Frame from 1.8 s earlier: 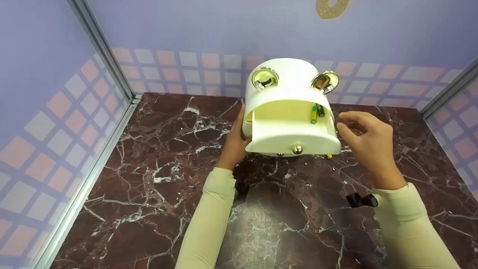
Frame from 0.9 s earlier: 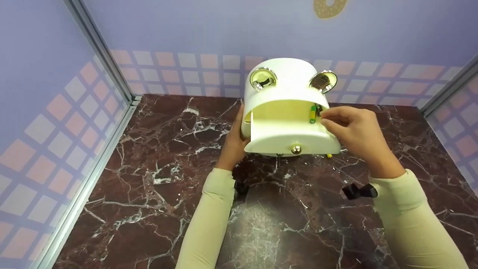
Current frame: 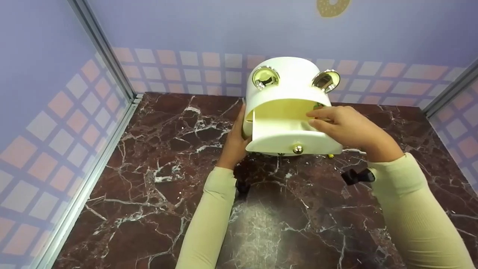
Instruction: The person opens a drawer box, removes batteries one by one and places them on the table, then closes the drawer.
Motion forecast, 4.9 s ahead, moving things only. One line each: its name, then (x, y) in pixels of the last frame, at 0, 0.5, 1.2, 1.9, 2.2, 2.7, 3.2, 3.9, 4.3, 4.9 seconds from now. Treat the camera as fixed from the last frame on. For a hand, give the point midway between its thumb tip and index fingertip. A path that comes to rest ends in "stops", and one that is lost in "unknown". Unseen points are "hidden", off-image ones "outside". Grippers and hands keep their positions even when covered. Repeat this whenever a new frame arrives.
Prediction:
green and yellow battery: (314, 110) (299, 113) (268, 106) (274, 106) (286, 113) (293, 121) (296, 129) (301, 128) (304, 126) (316, 118)
right hand: (304, 116) (304, 119) (294, 117) (283, 115) (285, 114) (288, 120) (289, 130) (296, 128) (300, 126) (312, 118)

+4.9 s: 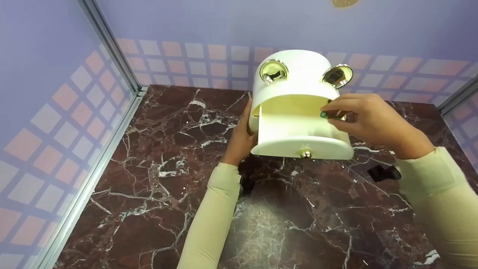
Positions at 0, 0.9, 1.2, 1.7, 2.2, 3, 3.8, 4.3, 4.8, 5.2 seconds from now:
green and yellow battery: (325, 114) (354, 110) (361, 110) (360, 117) (357, 125) (351, 138) hidden hidden hidden hidden
right hand: (322, 116) (352, 109) (360, 109) (356, 116) (354, 123) (348, 134) (343, 141) (344, 148) (344, 148) (345, 144)

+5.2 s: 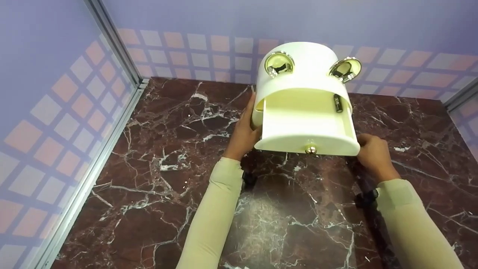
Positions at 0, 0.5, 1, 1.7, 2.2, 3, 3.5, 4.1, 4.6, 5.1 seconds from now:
green and yellow battery: hidden (360, 152) (444, 134) (444, 134) (444, 134) (444, 134) (444, 134) (462, 118) (445, 135) (398, 155)
right hand: (349, 140) (354, 130) (361, 118) (356, 114) (344, 132) (345, 137) unknown

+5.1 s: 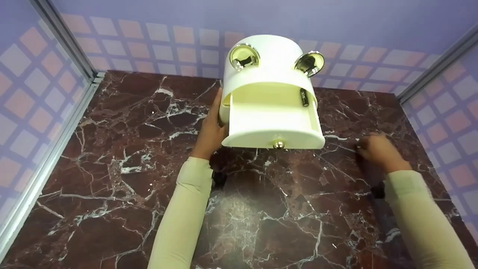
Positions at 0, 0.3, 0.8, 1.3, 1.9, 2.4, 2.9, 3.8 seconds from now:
right hand: (354, 145) (332, 151) (315, 136) (315, 132) (315, 133) (316, 128) (316, 114) (297, 103)

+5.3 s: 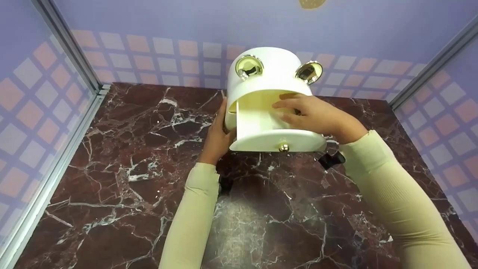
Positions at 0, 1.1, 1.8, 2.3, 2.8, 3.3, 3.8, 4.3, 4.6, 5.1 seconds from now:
black battery: hidden (288, 116) (302, 112) (317, 106) (336, 102) (339, 110) (334, 122) (329, 132) hidden hidden
right hand: (274, 111) (280, 115) (296, 112) (315, 106) (337, 102) (338, 110) (333, 121) (329, 130) (324, 135) (319, 140)

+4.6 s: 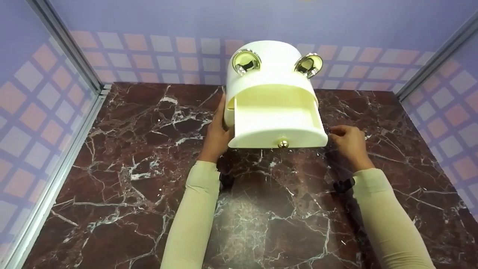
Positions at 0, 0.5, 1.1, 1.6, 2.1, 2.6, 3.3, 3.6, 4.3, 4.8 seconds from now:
right hand: (327, 129) (322, 134) (322, 134) (322, 133) (325, 133) (334, 126) (331, 139) (306, 151) (278, 143) (280, 137)

